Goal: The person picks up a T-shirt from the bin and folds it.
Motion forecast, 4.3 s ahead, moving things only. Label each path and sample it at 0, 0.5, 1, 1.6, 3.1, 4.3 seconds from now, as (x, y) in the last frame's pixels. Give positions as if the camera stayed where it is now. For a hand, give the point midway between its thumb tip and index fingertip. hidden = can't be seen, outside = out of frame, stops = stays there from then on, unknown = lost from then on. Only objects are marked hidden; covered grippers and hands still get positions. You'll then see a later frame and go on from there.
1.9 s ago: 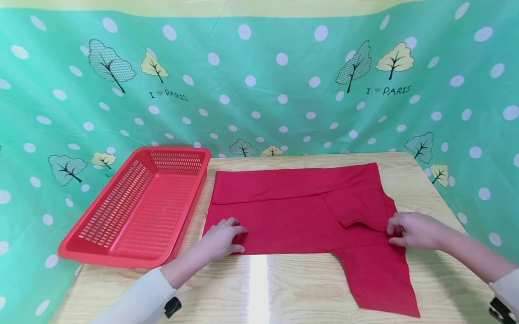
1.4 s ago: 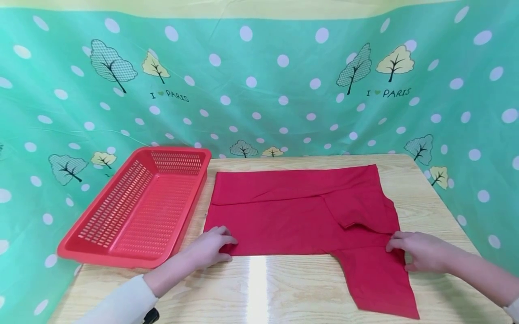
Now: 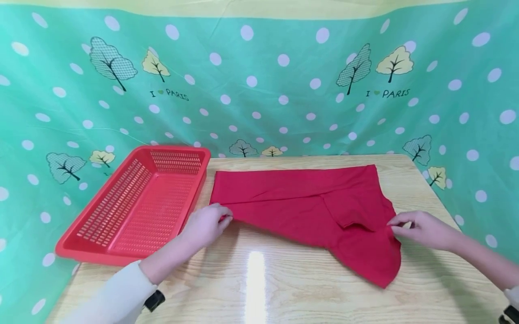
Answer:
red T-shirt: (312, 209) (305, 193) (301, 191) stops
left hand: (227, 221) (225, 187) (236, 181) (251, 196) (252, 190) (342, 214)
right hand: (389, 232) (390, 188) (372, 185) (359, 186) (373, 181) (371, 189)

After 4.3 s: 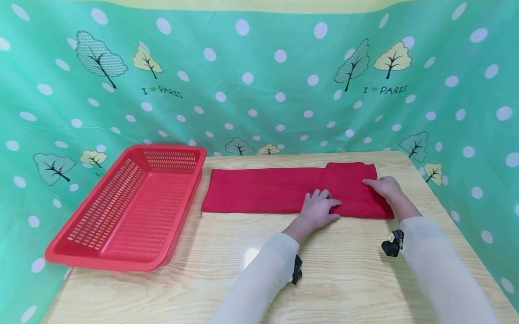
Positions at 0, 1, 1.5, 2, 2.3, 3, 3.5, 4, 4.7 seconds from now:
red T-shirt: (295, 190) (295, 190) (295, 190) (296, 190) (296, 190) (294, 190) (290, 191) (276, 190) (258, 191)
left hand: (340, 212) (339, 210) (339, 209) (351, 203) (361, 196) (348, 184) (333, 178) (314, 175) (284, 184)

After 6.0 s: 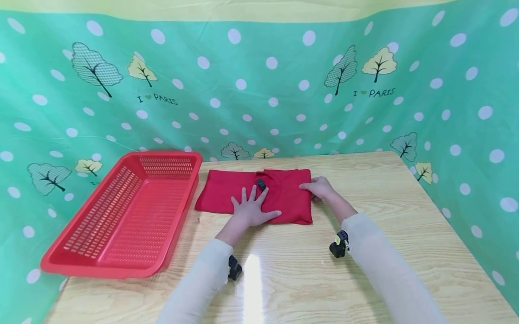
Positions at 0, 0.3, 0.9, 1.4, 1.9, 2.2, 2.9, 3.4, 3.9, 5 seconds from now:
red T-shirt: (261, 193) (257, 191) (259, 194) (264, 196) (264, 196) (265, 195) (280, 195) (285, 191) (281, 189) hidden
right hand: (301, 185) (301, 184) (302, 185) (309, 183) (309, 178) (311, 178) (326, 164) (328, 150) (311, 143) unknown

